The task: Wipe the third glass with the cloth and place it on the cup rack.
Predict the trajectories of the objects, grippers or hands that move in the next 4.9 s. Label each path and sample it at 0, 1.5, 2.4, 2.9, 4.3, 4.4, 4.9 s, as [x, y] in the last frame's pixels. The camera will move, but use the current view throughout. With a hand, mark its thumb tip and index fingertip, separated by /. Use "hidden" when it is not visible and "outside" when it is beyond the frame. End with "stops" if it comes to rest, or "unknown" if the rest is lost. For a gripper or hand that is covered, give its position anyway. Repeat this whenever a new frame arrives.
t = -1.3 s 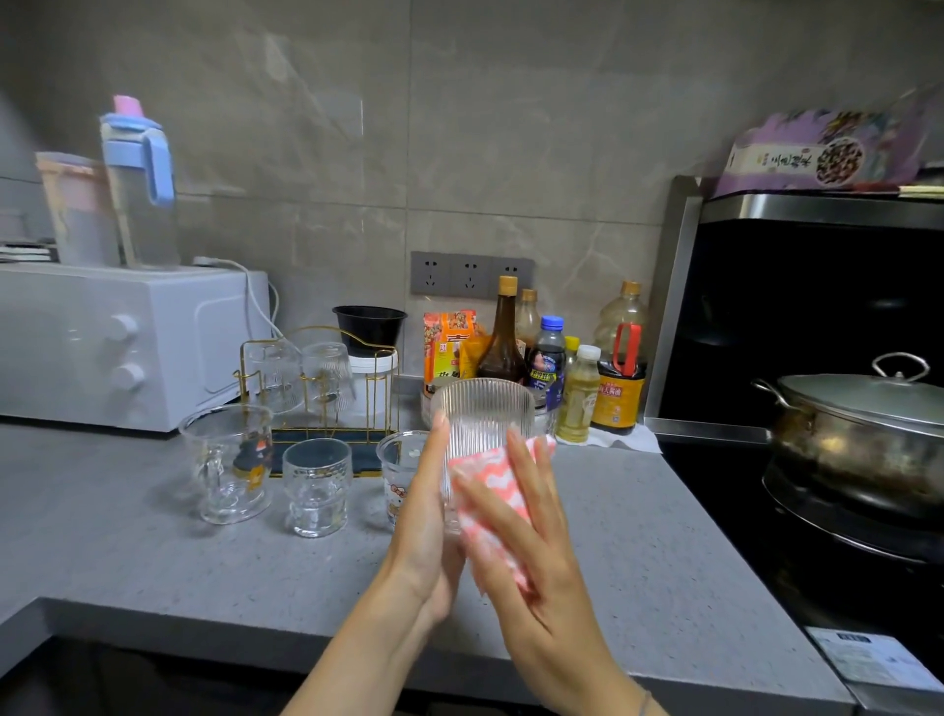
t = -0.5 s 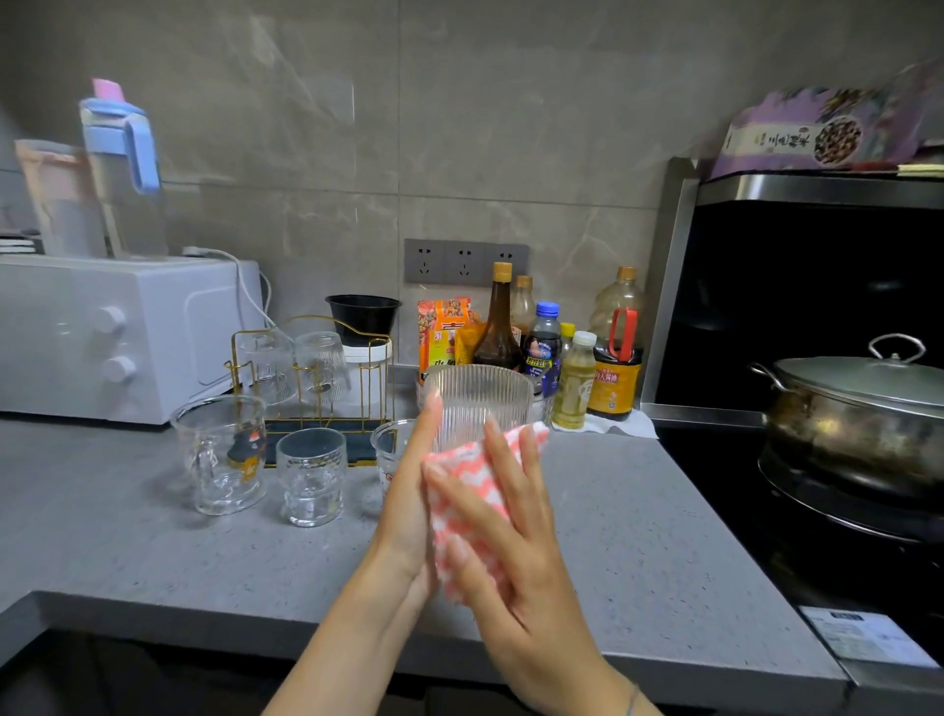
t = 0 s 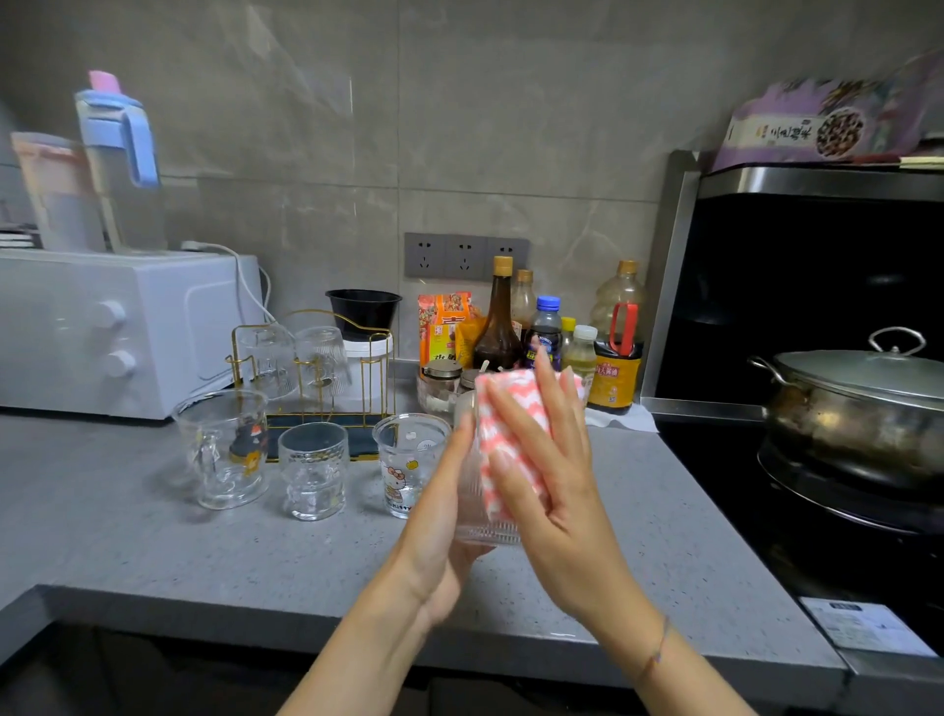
clear ribbed glass: [490, 465] [477, 416] [487, 432] [485, 411] [498, 456] [492, 447] [488, 438]
pink and white striped cloth: [516, 431] [495, 480] [518, 441] [498, 483] [534, 407] [528, 423] [526, 426]
left hand: [470, 410]/[526, 409] [449, 392]/[546, 425] [459, 394]/[532, 405] [446, 384]/[552, 411] [483, 404]/[532, 407] [476, 399]/[532, 410] [465, 394]/[528, 405]
right hand: [493, 448]/[486, 377] [468, 505]/[451, 433] [510, 454]/[491, 383] [455, 533]/[459, 433] [522, 419]/[507, 347] [510, 442]/[502, 363] [514, 447]/[507, 368]

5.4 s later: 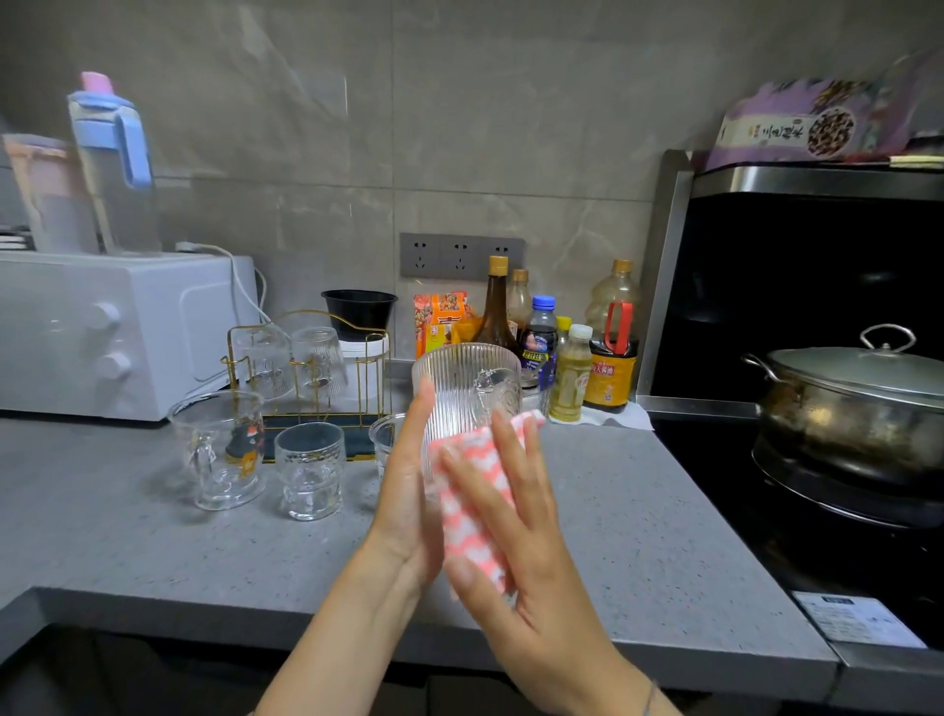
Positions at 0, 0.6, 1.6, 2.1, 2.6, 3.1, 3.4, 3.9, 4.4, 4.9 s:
clear ribbed glass: [468, 410] [488, 454] [480, 436] [481, 440] [471, 413] [483, 441] [473, 413] [497, 460] [480, 458] [483, 496]
pink and white striped cloth: [479, 490] [518, 414] [512, 428] [510, 425] [485, 467] [509, 409] [480, 481] [521, 396] [522, 404] [512, 462]
left hand: [426, 380]/[528, 419] [473, 402]/[530, 406] [463, 393]/[526, 405] [457, 397]/[525, 410] [445, 385]/[522, 412] [462, 396]/[523, 409] [440, 383]/[517, 412] [477, 418]/[532, 443] [466, 428]/[506, 450] [487, 450]/[525, 475]
right hand: [444, 536]/[442, 438] [502, 436]/[494, 361] [496, 449]/[489, 366] [505, 440]/[491, 366] [481, 482]/[469, 410] [504, 414]/[499, 350] [472, 498]/[465, 421] [527, 369]/[493, 335] [513, 360]/[484, 395] [509, 478]/[499, 462]

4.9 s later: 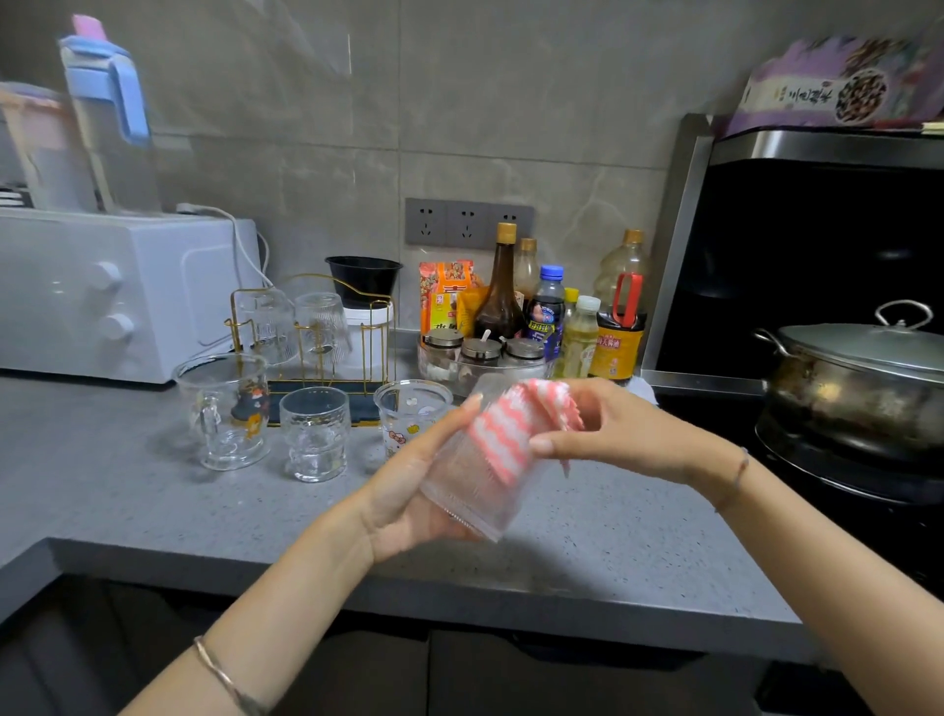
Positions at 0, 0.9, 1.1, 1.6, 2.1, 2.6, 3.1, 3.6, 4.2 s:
clear ribbed glass: [490, 458] [507, 452] [511, 457] [525, 436] [509, 448] [509, 431] [518, 444] [513, 432] [526, 420]
pink and white striped cloth: [519, 425] [504, 451] [511, 457] [528, 424] [516, 440] [518, 428] [524, 437] [520, 429] [532, 415]
left hand: [495, 411]/[531, 440] [449, 380]/[489, 417] [460, 396]/[472, 390] [475, 379]/[490, 393] [482, 408]/[478, 394] [453, 382]/[492, 416] [482, 416]/[484, 392] [461, 377]/[473, 399] [488, 369]/[492, 356]
right hand: [517, 439]/[506, 426] [483, 507]/[465, 464] [483, 496]/[463, 464] [506, 453]/[504, 425] [497, 472]/[476, 431] [494, 459]/[494, 424] [502, 457]/[486, 419] [490, 461]/[489, 429] [510, 434]/[498, 406]

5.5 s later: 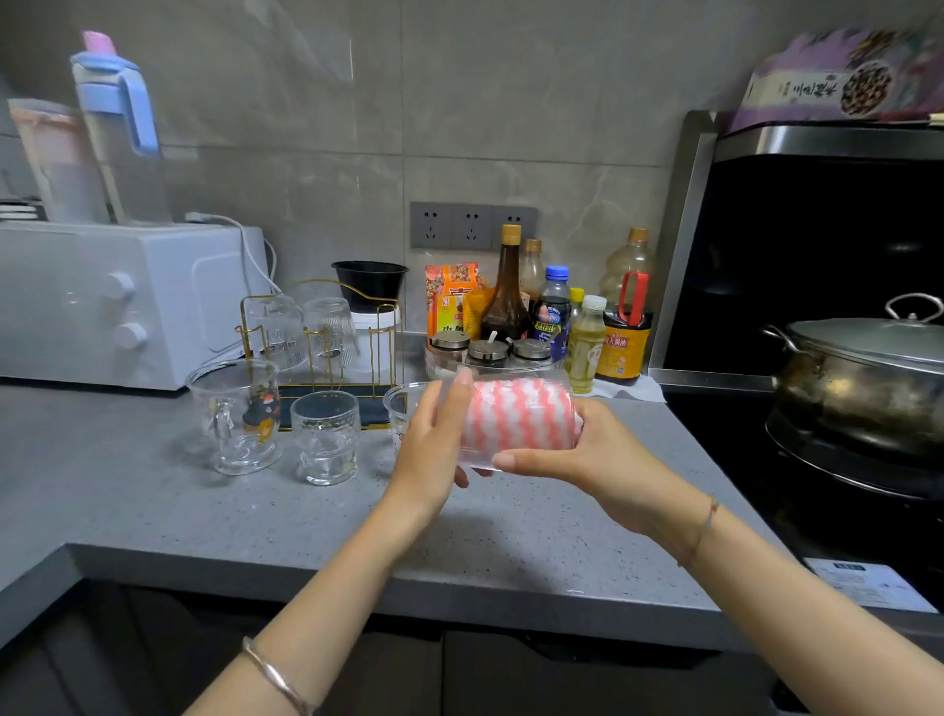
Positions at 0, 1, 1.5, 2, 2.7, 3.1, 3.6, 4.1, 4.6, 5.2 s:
clear ribbed glass: [513, 418] [522, 414] [530, 405] [521, 408] [512, 403] [527, 409] [529, 407] [539, 417] [512, 440] [490, 416]
pink and white striped cloth: [519, 416] [528, 408] [537, 399] [527, 401] [520, 403] [527, 406] [538, 400] [542, 413] [533, 427] [556, 378]
left hand: [470, 366]/[485, 383] [487, 380]/[487, 361] [484, 349]/[484, 339] [501, 377]/[484, 351] [458, 357]/[508, 403] [503, 393]/[491, 352] [470, 358]/[502, 382] [528, 422]/[509, 366] [485, 391]/[528, 440] [485, 357]/[539, 398]
right hand: [491, 459]/[494, 410] [505, 447]/[496, 402] [511, 418]/[508, 395] [513, 412]/[490, 377] [492, 436]/[494, 402] [526, 395]/[498, 381] [512, 419]/[520, 393] [537, 404]/[512, 385] [526, 462]/[517, 421] [555, 342]/[541, 343]

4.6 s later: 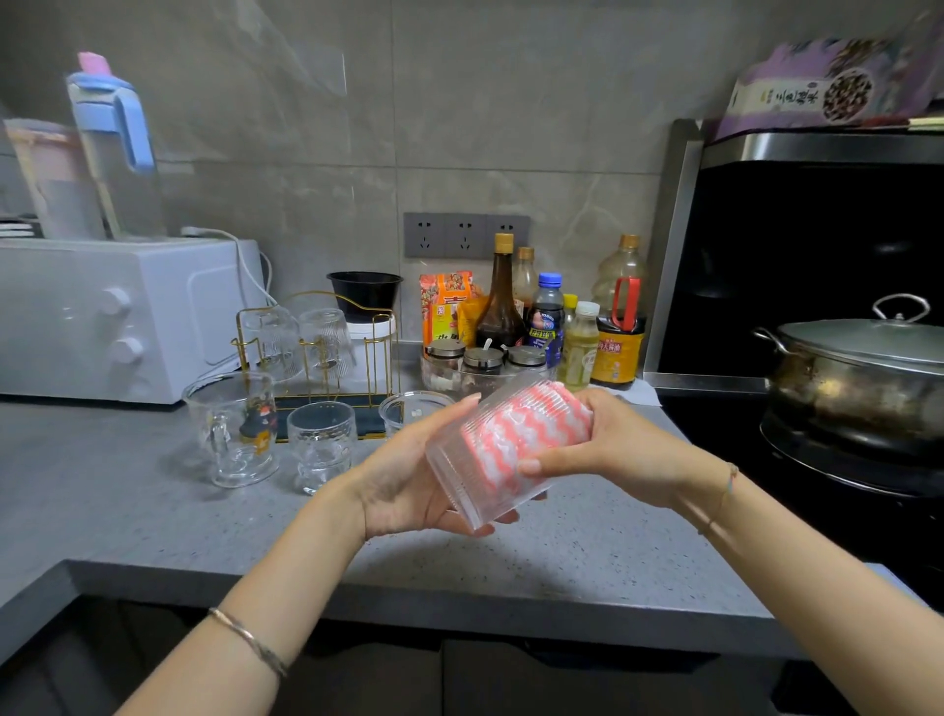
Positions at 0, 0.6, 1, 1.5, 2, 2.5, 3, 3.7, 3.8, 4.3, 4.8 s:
clear ribbed glass: [506, 447] [484, 424] [479, 411] [471, 392] [461, 380] [489, 410] [502, 431] [519, 419] [517, 415] [506, 414] [498, 411]
pink and white striped cloth: [525, 434] [547, 386] [494, 360] [507, 354] [510, 362] [567, 383] [525, 387] [548, 392] [542, 391] [553, 382] [535, 377]
left hand: [478, 400]/[522, 447] [477, 366]/[531, 405] [450, 354]/[521, 383] [448, 339]/[531, 373] [442, 333]/[528, 366] [479, 365]/[531, 395] [505, 432]/[509, 408] [573, 462]/[519, 389] [572, 463]/[507, 367] [509, 417]/[536, 406] [525, 436]/[517, 389]
right hand: [519, 469]/[510, 429] [545, 350]/[531, 352] [505, 403]/[488, 350] [506, 416]/[492, 359] [509, 426]/[495, 372] [598, 333]/[570, 380] [513, 340]/[493, 383] [526, 342]/[543, 397] [521, 337]/[532, 389] [542, 324]/[542, 376] [517, 315]/[538, 375]

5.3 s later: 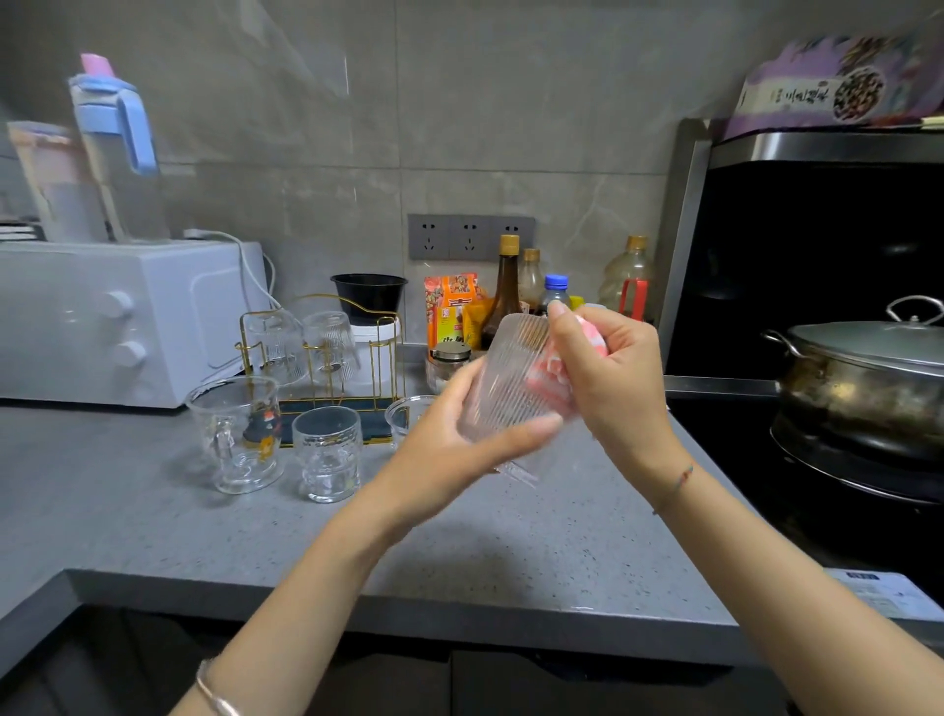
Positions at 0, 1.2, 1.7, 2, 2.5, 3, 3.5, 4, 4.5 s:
clear ribbed glass: [519, 396] [502, 400] [510, 405] [503, 421] [514, 415] [499, 416] [509, 409] [460, 416] [454, 422]
pink and white striped cloth: [561, 365] [548, 371] [533, 381] [538, 384] [541, 377] [539, 379] [539, 369] [573, 422] [547, 508]
left hand: [566, 428]/[521, 355] [473, 360]/[555, 384] [572, 456]/[502, 355] [526, 443]/[545, 421] [549, 440]/[522, 393] [501, 414]/[538, 419] [541, 420]/[528, 394] [436, 382]/[516, 416] [422, 386]/[491, 415]
right hand: [552, 303]/[559, 364] [558, 290]/[551, 367] [520, 323]/[527, 378] [531, 312]/[544, 381] [535, 319]/[538, 376] [529, 311]/[537, 379] [518, 313]/[527, 367] [593, 360]/[560, 388] [483, 420]/[514, 338]

